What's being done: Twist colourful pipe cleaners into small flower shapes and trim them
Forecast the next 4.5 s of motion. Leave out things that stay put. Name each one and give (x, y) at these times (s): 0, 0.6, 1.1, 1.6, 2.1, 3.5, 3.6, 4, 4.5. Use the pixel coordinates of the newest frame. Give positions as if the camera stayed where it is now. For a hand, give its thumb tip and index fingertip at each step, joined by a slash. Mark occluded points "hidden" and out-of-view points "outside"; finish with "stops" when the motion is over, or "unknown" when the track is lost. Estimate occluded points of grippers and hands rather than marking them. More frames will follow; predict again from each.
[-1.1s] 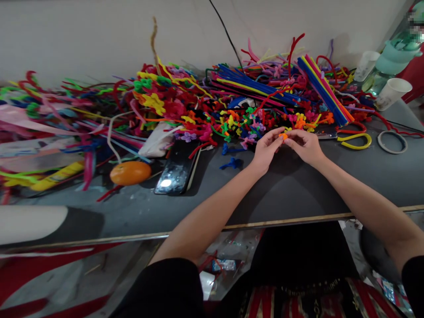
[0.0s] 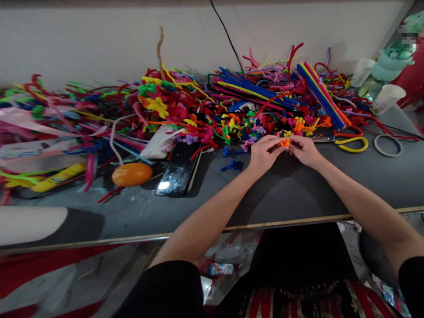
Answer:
right hand: (283, 146)/(285, 148) (287, 143)/(281, 142) (286, 144)/(280, 141) (284, 144)/(281, 142) (282, 145)/(281, 130) (285, 146)/(286, 127) (285, 144)/(286, 128) (287, 143)/(287, 131) (285, 141)/(287, 128)

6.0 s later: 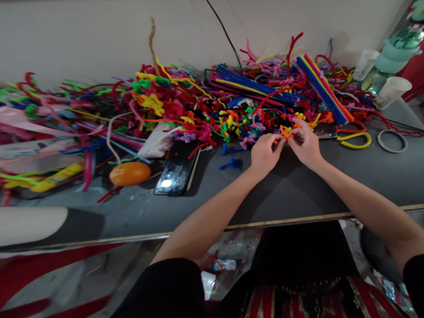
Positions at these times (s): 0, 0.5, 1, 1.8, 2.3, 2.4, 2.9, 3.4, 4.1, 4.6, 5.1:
orange pipe cleaner flower: (286, 133) (285, 138) (286, 138) (286, 139) (286, 141) (286, 141) (287, 140) (287, 137) (284, 140) (287, 142) (286, 133)
right hand: (286, 138)/(289, 119) (283, 138)/(288, 120) (283, 137)/(291, 120) (283, 138)/(289, 120) (283, 140)/(286, 125) (283, 140)/(286, 125) (284, 139)/(287, 122) (284, 139)/(289, 120) (282, 143)/(287, 121) (285, 143)/(287, 123) (285, 134)/(288, 135)

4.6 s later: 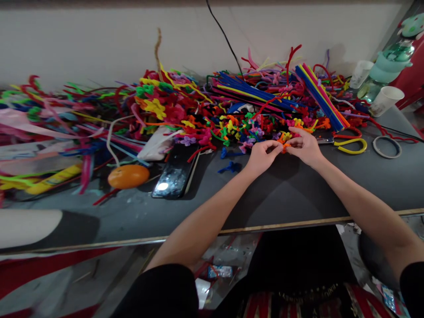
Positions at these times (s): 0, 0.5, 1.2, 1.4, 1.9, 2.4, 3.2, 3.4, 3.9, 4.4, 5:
orange pipe cleaner flower: (285, 147) (285, 138) (286, 138) (285, 137) (285, 139) (285, 137) (285, 139) (285, 139) (285, 139) (285, 139) (282, 147)
right hand: (283, 148)/(286, 128) (283, 139)/(286, 140) (283, 142)/(284, 139) (284, 143)/(285, 140) (285, 142)/(285, 140) (285, 144)/(285, 142) (282, 146)/(284, 144) (281, 147)/(285, 145) (282, 145)/(286, 143) (280, 147)/(284, 145) (280, 150)/(282, 147)

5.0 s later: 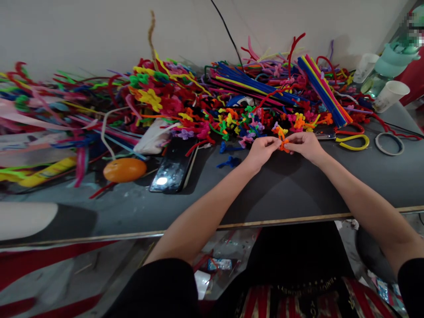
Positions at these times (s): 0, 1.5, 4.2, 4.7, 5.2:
orange pipe cleaner flower: (283, 142) (282, 135) stops
left hand: (282, 141)/(282, 147) (280, 134)/(280, 135) unknown
right hand: (280, 145)/(283, 143) (283, 134)/(285, 138) (285, 133)/(286, 137) stops

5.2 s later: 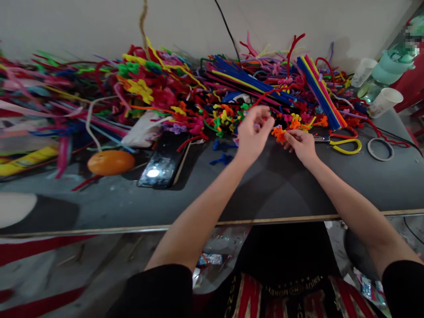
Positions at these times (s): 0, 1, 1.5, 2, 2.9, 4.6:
orange pipe cleaner flower: (280, 134) (282, 133) (281, 133) (280, 131) (283, 133) (265, 135)
right hand: (282, 132)/(282, 135) (282, 131)/(282, 134) (283, 131)/(283, 132) (285, 130)/(283, 128) (280, 138)/(280, 142) (281, 115)/(281, 123)

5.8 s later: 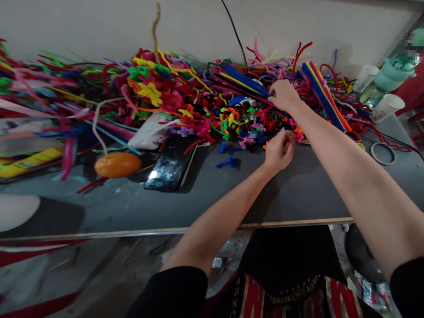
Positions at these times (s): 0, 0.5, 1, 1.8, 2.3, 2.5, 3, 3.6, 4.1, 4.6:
blue pipe cleaner: (270, 95) hidden hidden (314, 138) (322, 144) (325, 146) (328, 156) (327, 156) (323, 156) (323, 157)
left hand: (293, 135)/(294, 137) (296, 147)/(299, 146) (293, 142)/(296, 139) (292, 145)/(282, 117) (291, 140)/(290, 144) (292, 139)/(290, 146) (292, 139)/(297, 142) (291, 137)/(293, 134) (286, 131)/(287, 130) (287, 133)/(287, 130)

